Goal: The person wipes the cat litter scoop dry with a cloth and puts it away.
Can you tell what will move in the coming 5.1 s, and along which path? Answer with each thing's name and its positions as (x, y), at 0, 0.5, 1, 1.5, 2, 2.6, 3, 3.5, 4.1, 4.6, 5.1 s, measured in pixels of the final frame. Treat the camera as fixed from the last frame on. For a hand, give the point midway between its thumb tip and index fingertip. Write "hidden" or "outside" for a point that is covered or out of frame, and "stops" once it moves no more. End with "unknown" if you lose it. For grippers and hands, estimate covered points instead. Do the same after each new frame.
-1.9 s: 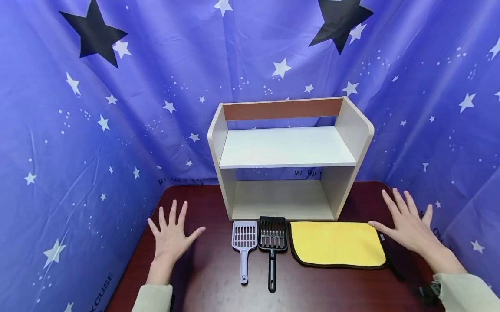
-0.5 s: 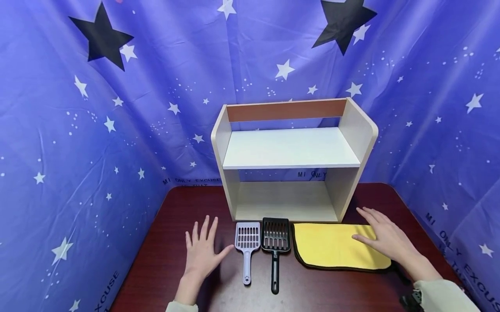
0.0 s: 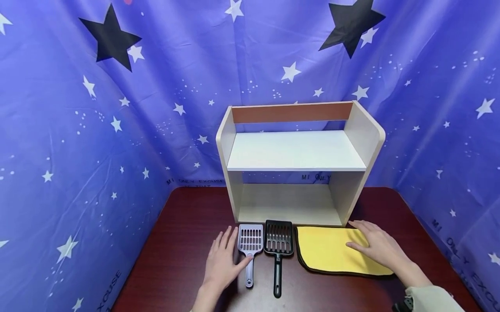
black litter scoop: (278, 247) (278, 247) (278, 247) (278, 247) (278, 247) (280, 246) (279, 244) (283, 242) (279, 236) (271, 227) (273, 221)
yellow cloth with black trim: (344, 250) (344, 250) (344, 250) (344, 250) (344, 250) (345, 252) (344, 251) (339, 243) (333, 237) (327, 225) (317, 234)
left hand: (247, 243) (262, 250) (277, 263) (282, 274) (283, 276) (282, 272) (278, 265) (271, 260) (261, 252) (255, 246) (256, 240)
right hand: (353, 234) (348, 237) (345, 237) (343, 238) (341, 238) (344, 238) (347, 236) (347, 231) (345, 218) (341, 214) (322, 223)

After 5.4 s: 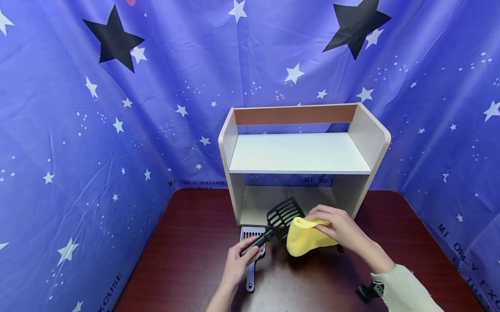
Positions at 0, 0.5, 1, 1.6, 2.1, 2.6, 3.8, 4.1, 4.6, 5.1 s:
black litter scoop: (280, 224) (284, 231) (288, 235) (290, 239) (290, 238) (290, 238) (283, 238) (284, 237) (284, 232) (290, 237)
left hand: (261, 244) (266, 247) (271, 250) (273, 252) (274, 252) (273, 254) (263, 252) (263, 251) (265, 248) (273, 252)
right hand: (313, 225) (308, 224) (306, 226) (306, 226) (308, 224) (315, 223) (323, 220) (317, 226) (308, 228) (308, 223)

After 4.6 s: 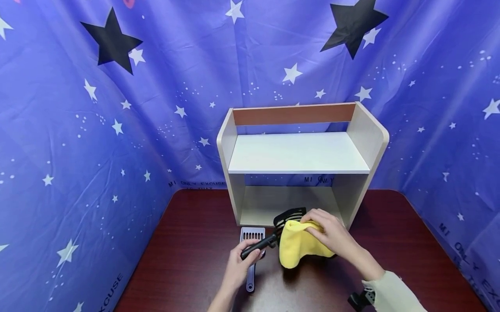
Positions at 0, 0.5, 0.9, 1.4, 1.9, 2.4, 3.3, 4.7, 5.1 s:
black litter scoop: (284, 232) (289, 238) (290, 239) (290, 240) (290, 238) (287, 239) (281, 237) (280, 236) (277, 233)
yellow cloth with black trim: (303, 242) (303, 242) (304, 242) (304, 244) (307, 242) (310, 241) (311, 242) (312, 236) (323, 228)
left hand: (264, 248) (272, 252) (273, 253) (273, 255) (273, 252) (268, 253) (260, 251) (260, 251) (252, 249)
right hand: (307, 228) (307, 223) (312, 225) (313, 228) (317, 226) (320, 226) (315, 226) (320, 218) (334, 212)

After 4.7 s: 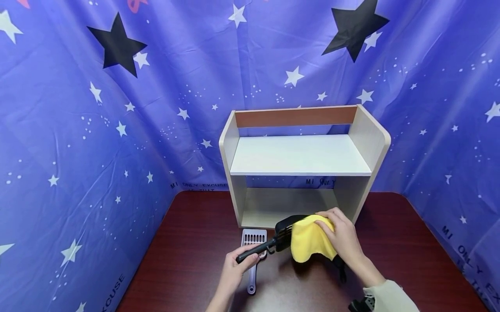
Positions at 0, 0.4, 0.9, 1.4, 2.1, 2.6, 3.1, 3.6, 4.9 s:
yellow cloth with black trim: (313, 238) (324, 230) (312, 217) (295, 226) (300, 226) (311, 229) (315, 228) (310, 226) (297, 229)
right hand: (322, 220) (336, 214) (317, 205) (298, 220) (309, 222) (317, 219) (320, 217) (314, 215) (303, 224)

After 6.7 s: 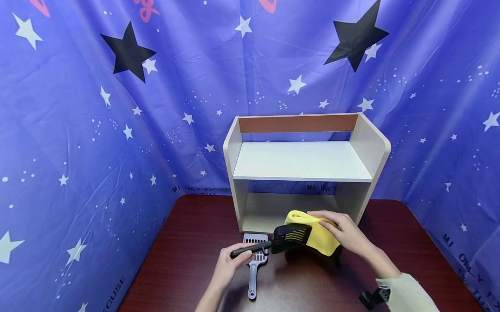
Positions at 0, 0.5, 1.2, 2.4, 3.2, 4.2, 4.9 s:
black litter scoop: (282, 239) (289, 247) (283, 242) (279, 230) (275, 229) (275, 226) (271, 226)
yellow cloth with black trim: (315, 232) (301, 234) (311, 236) (312, 229) (301, 239) (291, 254) (305, 238)
left hand: (256, 250) (263, 254) (256, 251) (263, 253) (274, 256) (277, 254) (272, 254)
right hand: (318, 219) (307, 227) (315, 227) (320, 220) (306, 235) (292, 248) (314, 231)

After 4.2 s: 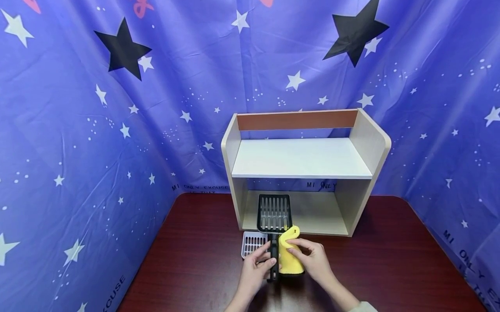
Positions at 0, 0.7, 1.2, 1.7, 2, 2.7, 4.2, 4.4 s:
black litter scoop: (274, 224) (270, 224) (278, 231) (275, 228) (273, 225) (273, 222) (259, 188) (255, 176)
yellow cloth with black trim: (291, 252) (305, 237) (306, 225) (302, 233) (301, 239) (295, 255) (307, 261) (308, 261)
left hand: (277, 252) (272, 253) (278, 258) (276, 254) (274, 252) (277, 249) (261, 217) (258, 204)
right hand: (291, 247) (314, 229) (312, 214) (307, 223) (305, 230) (297, 244) (315, 246) (317, 246)

